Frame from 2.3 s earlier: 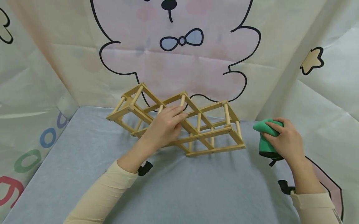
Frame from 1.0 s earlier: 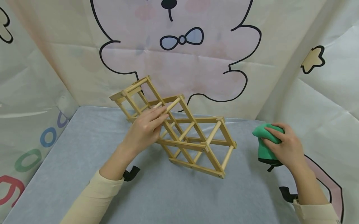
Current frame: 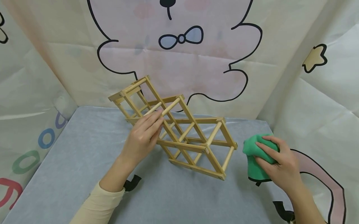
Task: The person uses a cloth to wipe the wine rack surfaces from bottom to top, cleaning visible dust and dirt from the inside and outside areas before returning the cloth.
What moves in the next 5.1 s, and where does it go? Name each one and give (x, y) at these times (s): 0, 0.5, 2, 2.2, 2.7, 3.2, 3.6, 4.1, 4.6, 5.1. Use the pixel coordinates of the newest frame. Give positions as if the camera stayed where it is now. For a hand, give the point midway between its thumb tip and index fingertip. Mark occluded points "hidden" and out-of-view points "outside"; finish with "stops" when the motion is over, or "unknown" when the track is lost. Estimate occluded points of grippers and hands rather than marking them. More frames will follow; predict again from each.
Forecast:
green cleaning cloth: (260, 157) (245, 169) (243, 154) (240, 149) (235, 137) (227, 146) (226, 157) (236, 173) (243, 165) (250, 154)
right hand: (260, 152) (244, 167) (240, 146) (238, 141) (234, 128) (225, 138) (222, 155) (232, 172) (239, 163) (248, 150)

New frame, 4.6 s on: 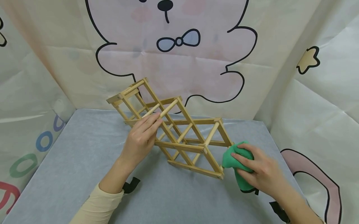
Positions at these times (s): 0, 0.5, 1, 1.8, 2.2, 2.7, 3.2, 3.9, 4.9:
wooden lattice wine rack: (173, 130) (173, 130) (173, 130) (174, 131) (175, 132) (176, 138) (178, 144) (173, 139) (170, 135)
green cleaning cloth: (240, 164) (247, 153) (253, 147) (257, 146) (258, 146) (258, 147) (259, 147) stops
left hand: (162, 123) (165, 122) (174, 110) (170, 111) (172, 108) (176, 112) (179, 116) (181, 113) (182, 113)
right hand: (237, 163) (245, 150) (252, 142) (255, 140) (257, 141) (258, 141) (259, 141) (259, 142) (262, 143)

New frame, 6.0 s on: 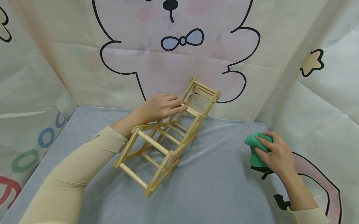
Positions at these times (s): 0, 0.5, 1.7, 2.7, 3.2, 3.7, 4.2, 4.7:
wooden lattice wine rack: (171, 133) (172, 133) (172, 133) (171, 125) (171, 124) (171, 124) (172, 125) (176, 126)
left hand: (186, 107) (165, 91) (158, 145) (138, 123) (158, 135) (156, 132) (149, 132) (143, 129)

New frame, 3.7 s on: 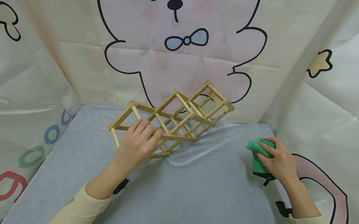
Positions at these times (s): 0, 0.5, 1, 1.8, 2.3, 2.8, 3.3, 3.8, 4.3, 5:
green cleaning cloth: (262, 156) (263, 156) (266, 157) (272, 158) (272, 157) (264, 159) (244, 162) (223, 162) (209, 163) (206, 163)
left hand: (159, 132) (151, 132) (145, 129) (136, 123) (119, 133) (120, 133) (120, 134) stops
right hand: (262, 149) (263, 149) (268, 151) (272, 149) (274, 149) (265, 154) (244, 159) (219, 162) (206, 165) (198, 163)

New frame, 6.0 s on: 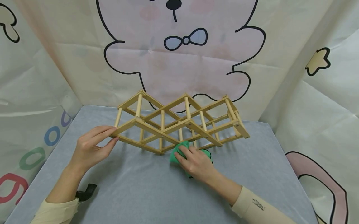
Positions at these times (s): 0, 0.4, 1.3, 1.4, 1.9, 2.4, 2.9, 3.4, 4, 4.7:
green cleaning cloth: (187, 158) (180, 159) (172, 158) (168, 157) (153, 153) (160, 149) (170, 148) (183, 153) (195, 156) (203, 149)
right hand: (178, 156) (171, 157) (162, 159) (158, 158) (142, 154) (149, 150) (160, 148) (174, 152) (186, 153) (198, 147)

